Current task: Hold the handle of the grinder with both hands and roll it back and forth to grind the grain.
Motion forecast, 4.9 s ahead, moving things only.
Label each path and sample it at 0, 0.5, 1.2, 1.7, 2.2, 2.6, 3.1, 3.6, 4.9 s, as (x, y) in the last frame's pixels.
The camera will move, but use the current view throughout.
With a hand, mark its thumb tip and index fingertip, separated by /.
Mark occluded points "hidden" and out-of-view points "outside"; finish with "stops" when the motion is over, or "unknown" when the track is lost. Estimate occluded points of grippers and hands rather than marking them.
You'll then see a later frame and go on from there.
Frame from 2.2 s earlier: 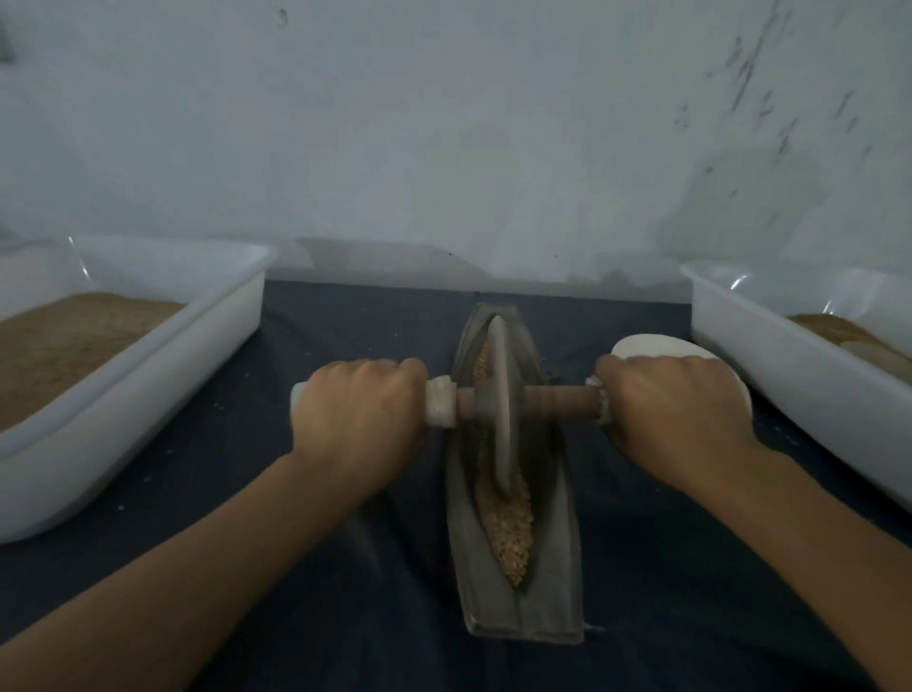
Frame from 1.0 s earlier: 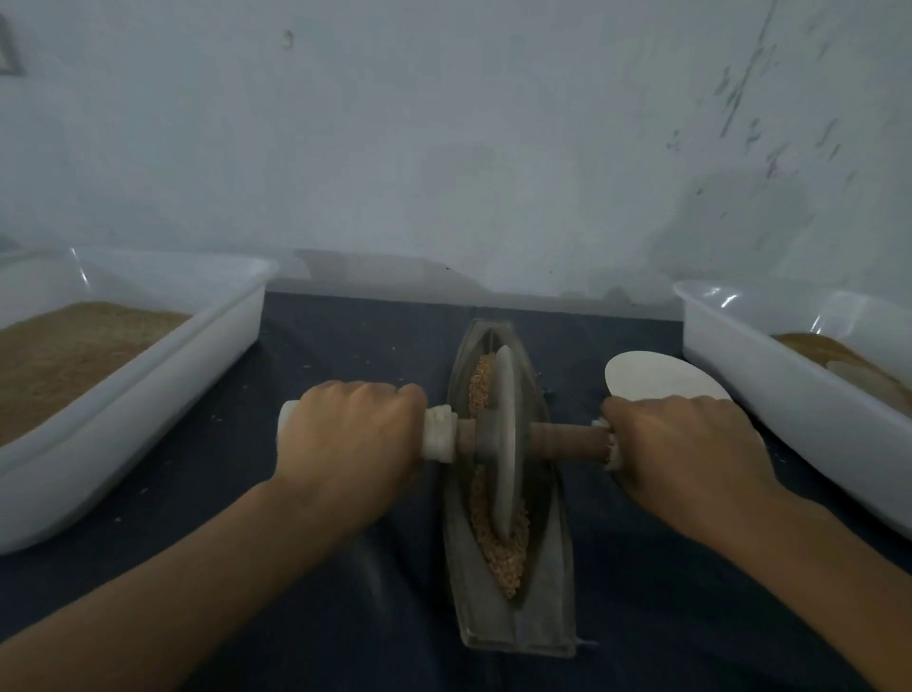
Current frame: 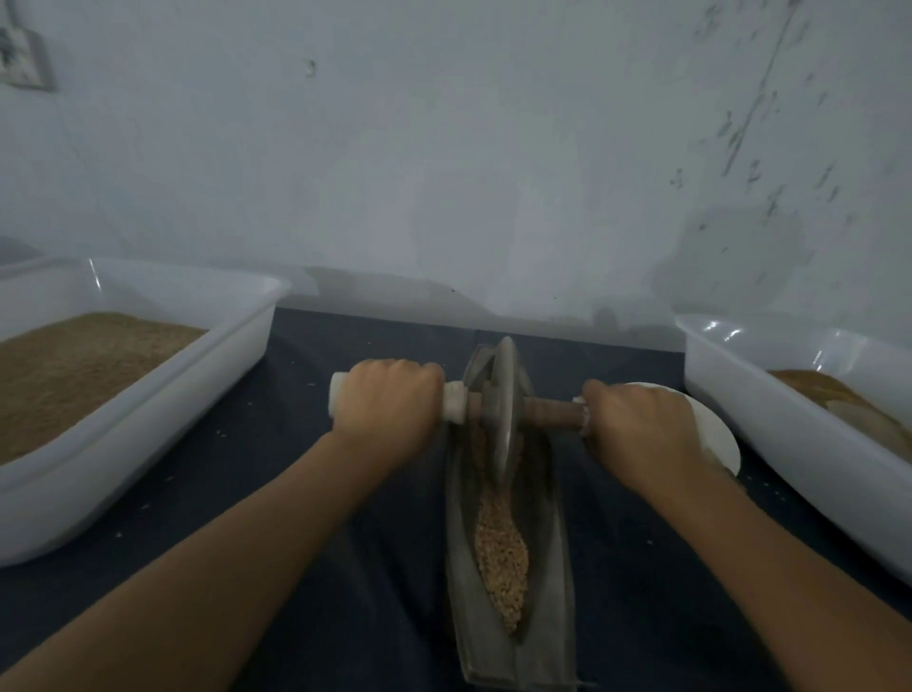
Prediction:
metal grinding wheel with wooden handles: (503, 408) (508, 461) (505, 454) (511, 469) (505, 416) (502, 434) (509, 468) (503, 439) (499, 432)
left hand: (424, 403)/(419, 400) (398, 474)/(396, 457) (401, 464)/(402, 448) (404, 472)/(399, 459) (427, 403)/(417, 403) (416, 430)/(406, 431) (391, 471)/(393, 457) (419, 430)/(407, 427) (426, 428)/(412, 424)
right hand: (592, 427)/(604, 422) (620, 493)/(632, 478) (621, 496)/(630, 478) (618, 508)/(633, 491) (586, 425)/(604, 421) (602, 451)/(615, 444) (622, 510)/(638, 494) (598, 461)/(613, 452) (590, 439)/(602, 433)

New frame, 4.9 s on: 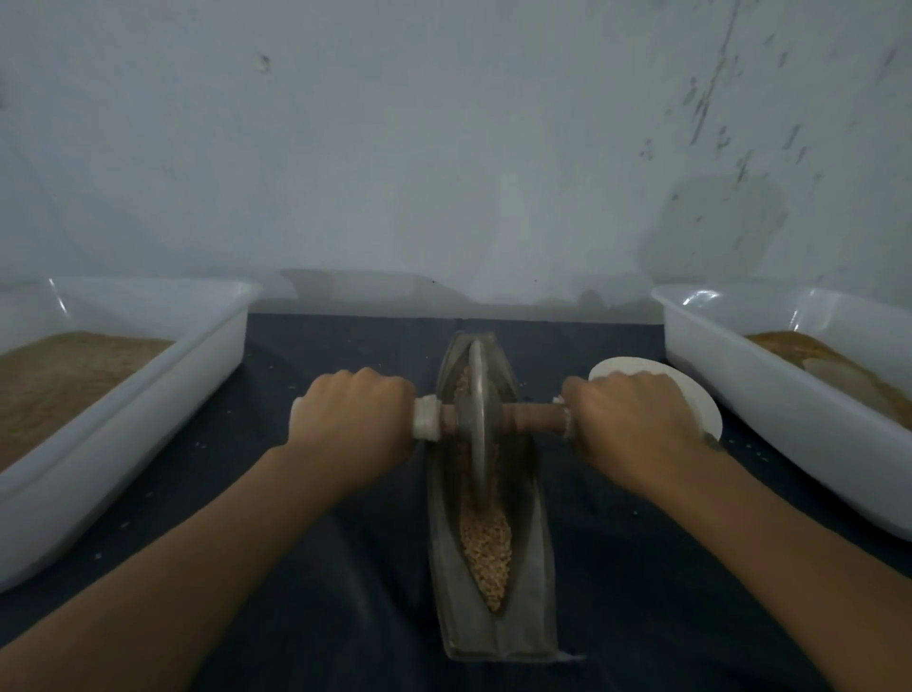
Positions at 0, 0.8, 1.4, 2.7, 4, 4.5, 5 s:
metal grinding wheel with wooden handles: (480, 418) (495, 459) (496, 447) (491, 426) (488, 398) (491, 398) (491, 463)
left hand: (407, 420)/(392, 417) (394, 461)/(380, 451) (401, 443)/(391, 432) (406, 422)/(395, 414) (410, 390)/(404, 385) (405, 398)/(395, 393) (395, 466)/(379, 449)
right hand: (571, 416)/(582, 410) (593, 481)/(616, 474) (584, 470)/(606, 462) (573, 435)/(591, 427) (557, 401)/(579, 402) (553, 400)/(572, 402) (603, 504)/(609, 465)

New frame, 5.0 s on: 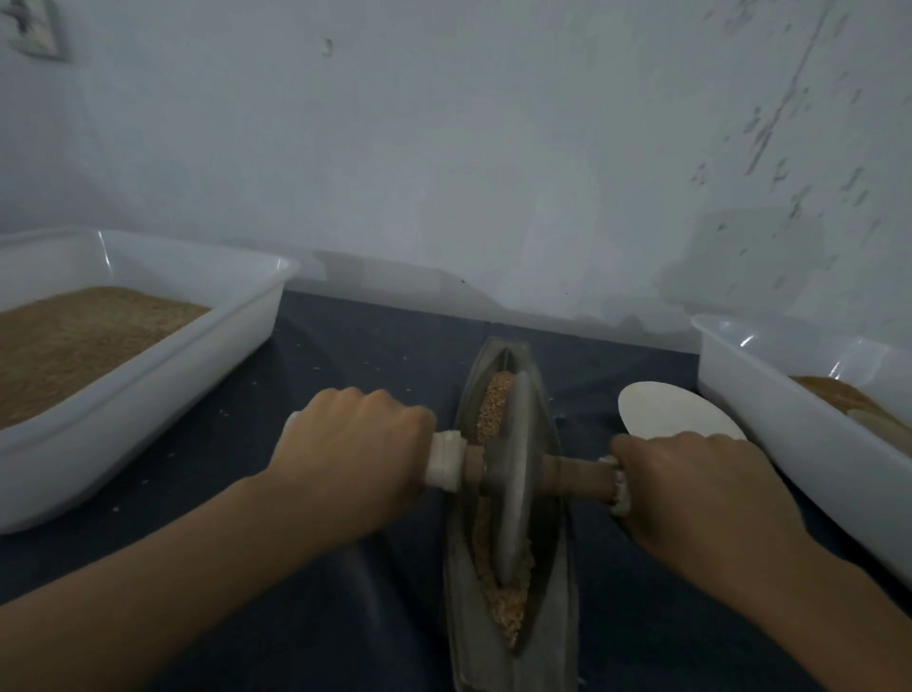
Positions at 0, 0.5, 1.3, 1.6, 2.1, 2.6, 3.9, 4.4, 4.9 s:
metal grinding wheel with wooden handles: (516, 472) (515, 417) (515, 446) (515, 422) (519, 459) (507, 430) (508, 402) (515, 406) (514, 475)
left hand: (416, 462)/(404, 442) (426, 398)/(423, 394) (422, 439)/(415, 421) (430, 412)/(418, 405) (426, 442)/(417, 423) (432, 415)/(423, 407) (441, 390)/(430, 385) (440, 388)/(431, 383) (415, 465)/(408, 443)
right hand: (626, 532)/(642, 492) (589, 432)/(615, 436) (597, 472)/(617, 464) (589, 433)/(607, 434) (597, 490)/(632, 490) (590, 446)/(605, 438) (583, 421)/(597, 417) (585, 427)/(602, 427) (605, 505)/(633, 492)

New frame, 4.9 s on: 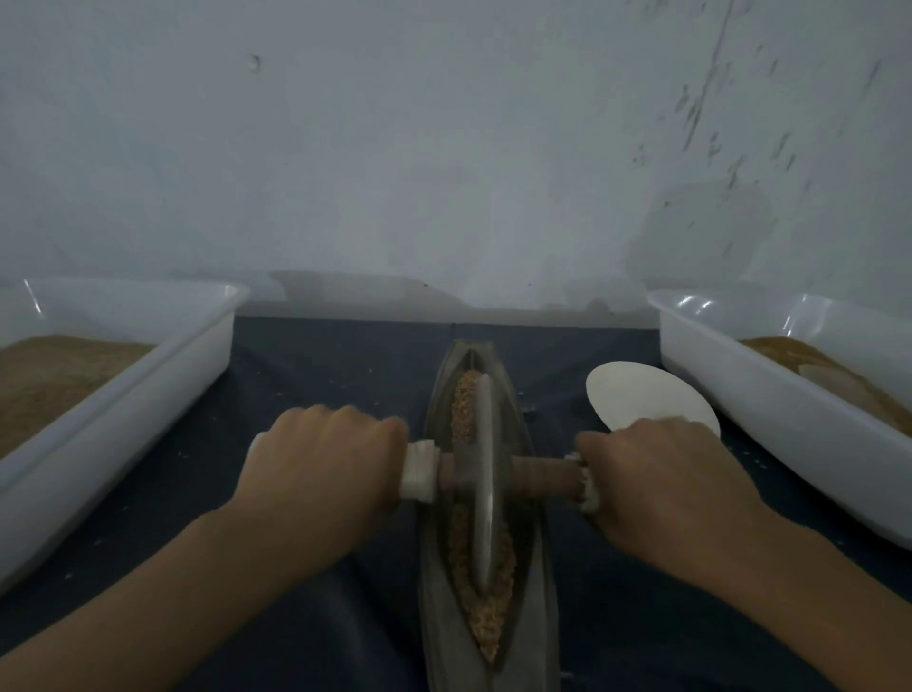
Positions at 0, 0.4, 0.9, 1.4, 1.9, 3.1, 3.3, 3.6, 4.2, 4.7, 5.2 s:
metal grinding wheel with wooden handles: (486, 477) (475, 396) (476, 419) (485, 476) (490, 456) (484, 395) (485, 459) (477, 418) (478, 441) (483, 462) (473, 411)
left hand: (387, 481)/(375, 460) (411, 393)/(399, 388) (405, 417)/(389, 412) (373, 498)/(367, 472) (393, 452)/(383, 445) (405, 392)/(400, 383) (385, 462)/(387, 442) (388, 417)/(390, 404) (382, 445)/(383, 429) (382, 466)/(386, 445) (396, 416)/(396, 403)
right hand: (579, 493)/(603, 477) (549, 401)/(556, 395) (560, 423)/(574, 420) (601, 513)/(613, 489) (576, 473)/(598, 466) (550, 408)/(568, 408) (575, 471)/(596, 466) (559, 419)/(573, 415) (570, 439)/(583, 434) (573, 475)/(592, 464) (554, 413)/(561, 403)

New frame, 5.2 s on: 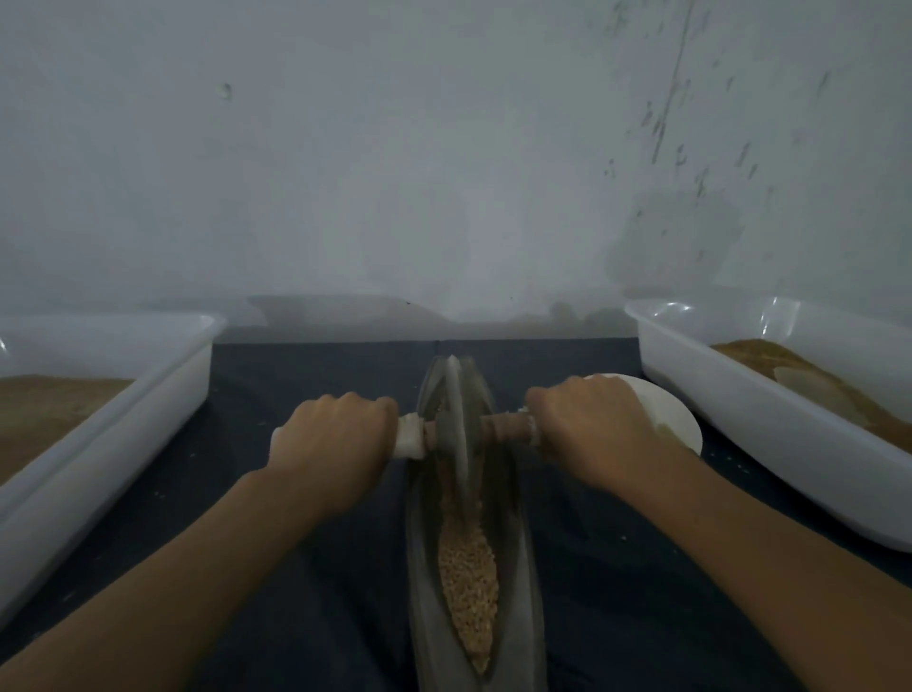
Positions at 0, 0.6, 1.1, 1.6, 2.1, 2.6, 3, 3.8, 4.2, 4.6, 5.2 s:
metal grinding wheel with wooden handles: (457, 432) (462, 413) (466, 436) (478, 504) (475, 426) (464, 419) (478, 485) (470, 467) (470, 434) (466, 426) (471, 452)
left hand: (381, 442)/(380, 429) (379, 416)/(381, 405) (376, 439)/(374, 426) (365, 509)/(368, 479) (376, 423)/(382, 411) (374, 422)/(375, 410) (363, 507)/(364, 479) (370, 477)/(366, 464) (385, 444)/(381, 432) (381, 438)/(373, 430) (377, 463)/(372, 453)
right hand: (538, 430)/(544, 420) (525, 412)/(538, 403) (539, 436)/(552, 428) (555, 501)/(574, 492) (539, 433)/(552, 431) (530, 419)/(545, 412) (579, 509)/(586, 492) (558, 466)/(575, 468) (533, 442)/(560, 441) (531, 426)/(553, 427) (542, 457)/(569, 455)

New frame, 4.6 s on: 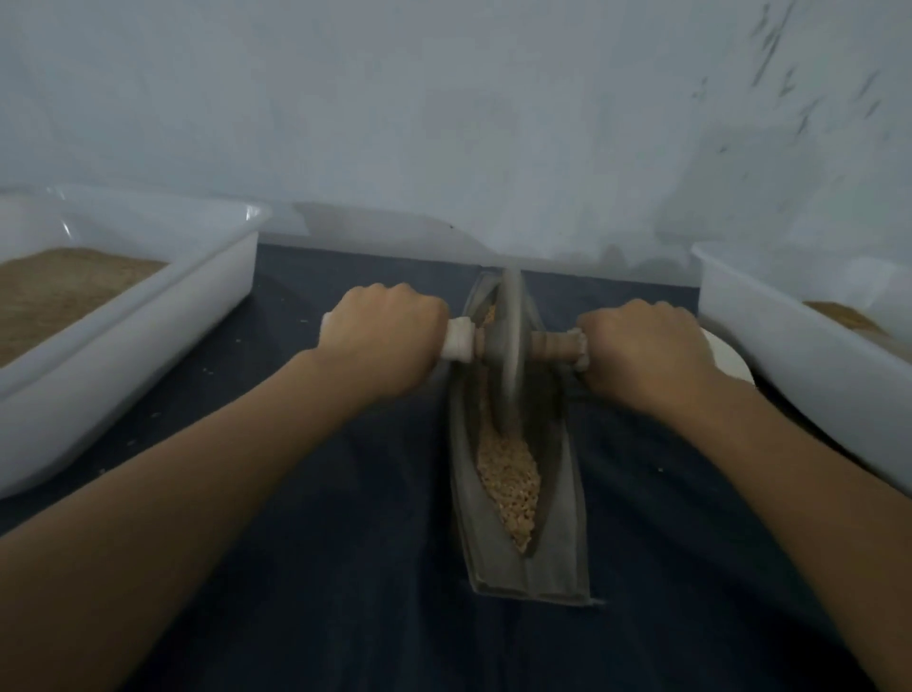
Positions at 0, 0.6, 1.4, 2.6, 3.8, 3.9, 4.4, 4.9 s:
metal grinding wheel with wooden handles: (512, 344) (515, 369) (507, 331) (493, 389) (519, 400) (518, 388) (501, 394) (501, 336)
left hand: (423, 345)/(417, 336) (418, 368)/(414, 357) (431, 324)/(429, 315) (430, 395)/(416, 370) (424, 393)/(422, 375) (426, 377)/(424, 361) (420, 401)/(416, 383) (432, 334)/(427, 325)
right hand: (578, 354)/(604, 356) (587, 384)/(619, 384) (571, 345)/(590, 342) (582, 396)/(592, 387) (596, 440)/(627, 431) (590, 418)/(614, 412) (593, 424)/(613, 407) (569, 345)/(578, 340)

